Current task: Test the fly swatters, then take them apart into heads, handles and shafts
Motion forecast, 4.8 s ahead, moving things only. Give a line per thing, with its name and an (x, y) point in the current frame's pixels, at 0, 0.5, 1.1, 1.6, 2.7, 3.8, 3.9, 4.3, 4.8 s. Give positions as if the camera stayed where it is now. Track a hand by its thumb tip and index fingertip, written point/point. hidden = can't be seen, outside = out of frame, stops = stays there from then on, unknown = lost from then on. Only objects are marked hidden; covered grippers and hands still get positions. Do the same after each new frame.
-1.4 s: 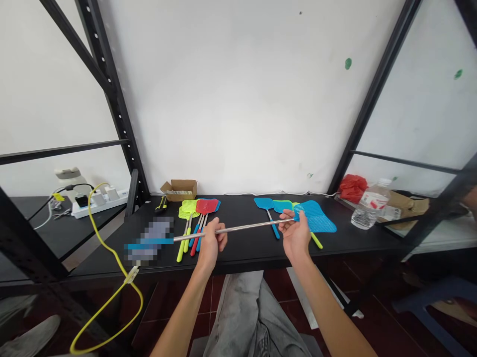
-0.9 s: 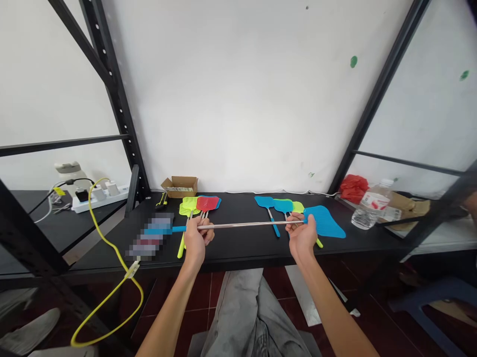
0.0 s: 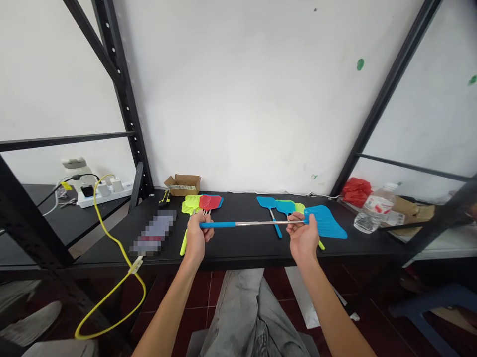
blue telescopic fly swatter: (270, 223) (275, 226) (272, 219) (262, 207) (259, 215) stops
blue telescopic fly swatter: (207, 221) (207, 221) (207, 221) (207, 221) (207, 221) (251, 229) (250, 231) (243, 241) (244, 237)
left hand: (205, 212)/(205, 231) (213, 216)/(208, 231) (240, 224)/(236, 246) (237, 233)/(236, 241) (206, 230)/(206, 228) (245, 236)/(246, 249) (249, 236)/(249, 249) (254, 233)/(251, 250) (256, 229)/(253, 248)
right hand: (311, 215)/(296, 215) (312, 217)/(296, 219) (270, 214)/(256, 218) (267, 218)/(268, 214) (255, 235)/(250, 232) (265, 211)/(259, 213) (261, 214)/(256, 217) (252, 222)/(248, 229) (256, 214)/(252, 223)

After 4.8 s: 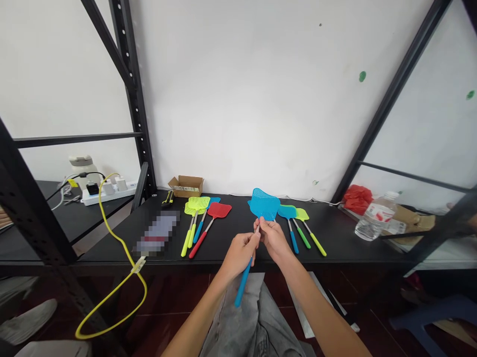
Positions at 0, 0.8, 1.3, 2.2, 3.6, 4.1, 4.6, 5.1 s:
blue telescopic fly swatter: (254, 238) (261, 229) (256, 240) (263, 234) (261, 232) (254, 233) (254, 211) (248, 206)
left hand: (260, 232)/(256, 251) (264, 238)/(263, 251) (257, 231)/(262, 250) (264, 239)/(274, 261) (260, 265)/(264, 296) unknown
right hand: (260, 217)/(255, 226) (268, 205)/(262, 210) (255, 216)/(253, 229) (259, 181)/(258, 189) (258, 188)/(257, 196) (255, 182)/(253, 188) (281, 188)/(274, 191) (269, 207)/(262, 206)

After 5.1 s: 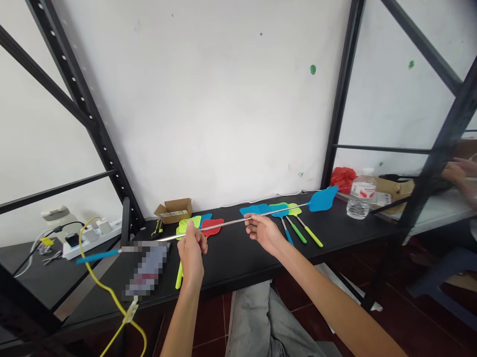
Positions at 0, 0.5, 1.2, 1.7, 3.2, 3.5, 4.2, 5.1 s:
blue telescopic fly swatter: (227, 223) (222, 236) (211, 239) (211, 244) (225, 244) (227, 246) (234, 241) (256, 240)
left hand: (196, 225)/(199, 244) (205, 237)/(207, 259) (192, 240)/(190, 252) (170, 239)/(179, 250) (143, 251)/(155, 262) (149, 250)/(157, 263) (191, 239)/(197, 250) (184, 240)/(187, 253)
right hand: (252, 217)/(246, 217) (250, 228)/(245, 229) (281, 221)/(276, 222) (309, 214)/(298, 218) (314, 217)/(301, 221) (313, 222)/(301, 223) (295, 221)/(283, 225) (315, 216)/(302, 221)

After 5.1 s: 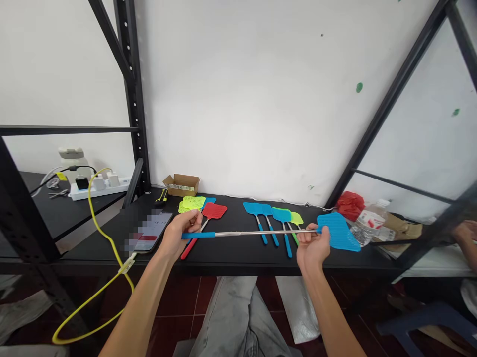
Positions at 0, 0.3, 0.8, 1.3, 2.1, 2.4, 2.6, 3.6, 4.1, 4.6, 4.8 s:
blue telescopic fly swatter: (265, 233) (268, 234) (271, 233) (274, 237) (258, 212) (242, 205) (241, 204) (234, 205) (230, 222) (225, 223) (229, 222)
left hand: (197, 211)/(198, 225) (213, 214)/(211, 230) (224, 222)/(223, 230) (249, 245)/(243, 259) (249, 237)/(241, 251) (246, 234)/(235, 249) (248, 238)/(233, 250) (243, 237)/(231, 248) (241, 239)/(230, 246) (240, 233)/(236, 234) (239, 231)/(241, 228)
right hand: (326, 227)/(312, 228) (315, 228)/(300, 230) (317, 222)/(302, 227) (313, 220)/(296, 225) (283, 168)/(268, 175) (255, 155)/(239, 165) (254, 156)/(238, 168) (243, 160)/(223, 171) (233, 199)/(216, 210) (234, 225)/(227, 221) (237, 225)/(235, 218)

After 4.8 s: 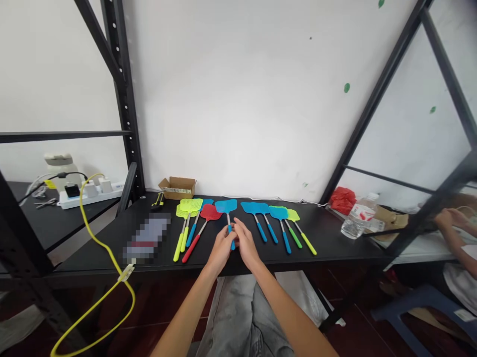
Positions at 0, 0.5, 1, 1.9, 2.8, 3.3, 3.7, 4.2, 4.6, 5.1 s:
blue telescopic fly swatter: (229, 222) (245, 230) (248, 217) stops
red telescopic fly swatter: (201, 230) (201, 230) (201, 230) (228, 240) (225, 241) (230, 232) (241, 224) (240, 225) (235, 227) (238, 224)
left hand: (239, 231)/(241, 227) (246, 235)/(244, 223) (236, 234)/(234, 220) (230, 229)/(234, 222) (230, 226)/(230, 239) (233, 228)/(233, 242) (241, 230)/(240, 245) (241, 232)/(239, 248) (236, 227)/(237, 243) (239, 228)/(243, 244)
right hand: (236, 225)/(233, 218) (249, 232)/(246, 224) (245, 232)/(242, 225) (235, 221)/(227, 224) (230, 218)/(226, 230) (236, 201)/(232, 211) (248, 188)/(247, 196) (252, 188)/(246, 193) (234, 212)/(231, 220) (239, 188)/(238, 195)

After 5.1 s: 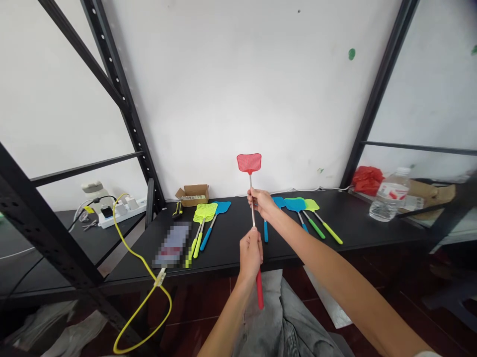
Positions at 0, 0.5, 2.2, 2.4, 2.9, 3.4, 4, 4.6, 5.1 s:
red telescopic fly swatter: (253, 222) (258, 233) (262, 236) (280, 233) (250, 213) (234, 214) (227, 228) (234, 228) (255, 226)
left hand: (254, 226)/(261, 242) (260, 261)/(268, 283) unknown
right hand: (249, 187)/(248, 194) (253, 170)/(253, 176) (253, 189)/(251, 197) (276, 173)/(273, 177) (285, 191)/(285, 194) (309, 196)/(306, 197) (346, 200)/(326, 197) (323, 206)/(305, 209) (337, 208)/(322, 206)

